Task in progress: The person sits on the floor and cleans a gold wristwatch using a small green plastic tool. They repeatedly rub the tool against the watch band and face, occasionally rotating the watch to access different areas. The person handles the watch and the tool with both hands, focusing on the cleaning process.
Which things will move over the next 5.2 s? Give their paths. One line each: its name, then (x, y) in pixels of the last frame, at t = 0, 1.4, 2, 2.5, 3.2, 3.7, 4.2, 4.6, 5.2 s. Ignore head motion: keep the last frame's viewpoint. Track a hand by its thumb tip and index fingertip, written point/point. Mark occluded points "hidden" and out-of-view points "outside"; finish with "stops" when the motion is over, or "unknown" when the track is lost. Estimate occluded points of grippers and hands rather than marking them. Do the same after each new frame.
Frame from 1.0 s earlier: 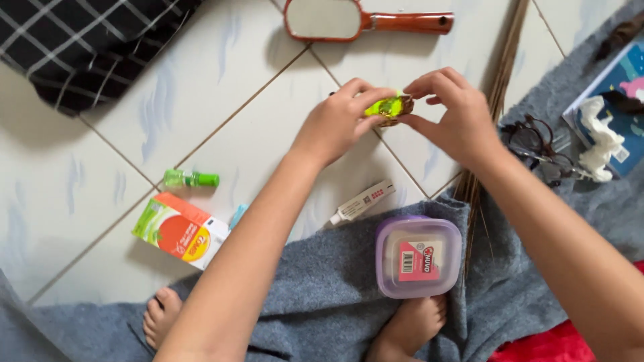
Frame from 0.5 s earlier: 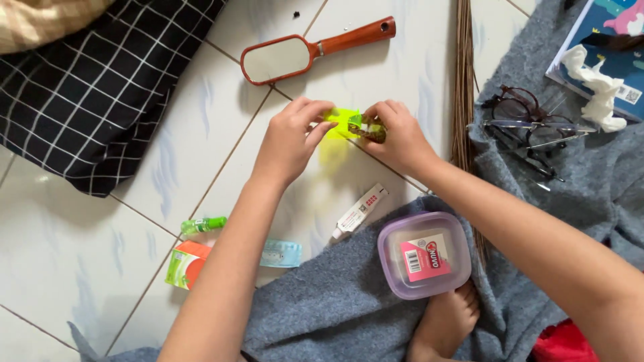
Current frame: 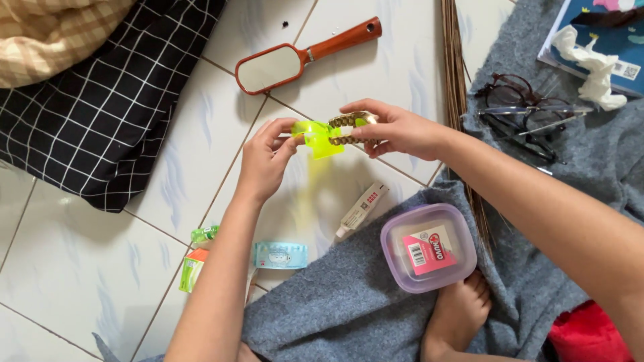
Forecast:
gold wristwatch: (352, 129) (352, 132) (345, 144) (336, 140) (343, 136) (359, 136) (367, 124) hidden hidden
neon green plastic tool: (318, 138) (330, 156) (325, 150) (342, 170) (328, 159) (335, 161) (289, 130) (262, 178) (262, 178)
left hand: (297, 139)/(300, 125) (323, 147)/(314, 140) (328, 154)/(323, 136) (333, 162)/(328, 140) (334, 156)/(324, 134) (313, 142)/(324, 142) (304, 128)/(302, 131) (291, 129)/(283, 74) (246, 22)/(294, 21)
right hand: (357, 133)/(342, 113) (347, 157)/(356, 118) (347, 165)/(336, 133) (336, 165)/(337, 129) (335, 138)/(348, 136) (365, 113)/(362, 125) (377, 141)/(371, 107) (328, 53)/(295, 55) (278, 65)/(269, 16)

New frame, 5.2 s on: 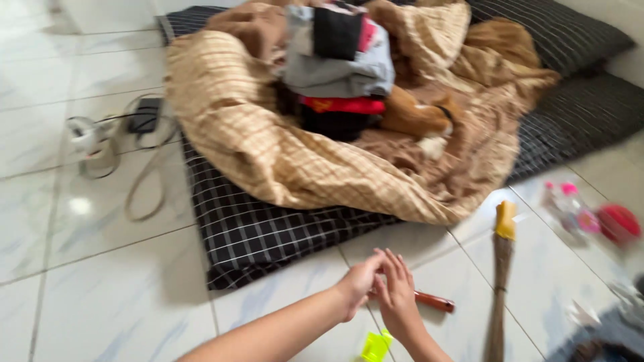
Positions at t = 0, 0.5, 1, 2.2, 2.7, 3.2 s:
black smartphone: (145, 115) (145, 115) (145, 115) (148, 128) (109, 94) (156, 227)
black charging cable: (113, 119) (113, 119) (113, 119) (113, 119) (102, 124) (126, 197)
left hand: (379, 251)/(389, 261) (247, 244)/(242, 209) (178, 256)/(157, 240) (176, 249)/(157, 239) (175, 263)/(157, 255) (159, 262)/(142, 254)
right hand: (380, 275)/(383, 253) (279, 196)/(258, 202) (201, 182)/(203, 185) (171, 171)/(196, 145) (154, 168)/(175, 130) (190, 278)/(216, 285)

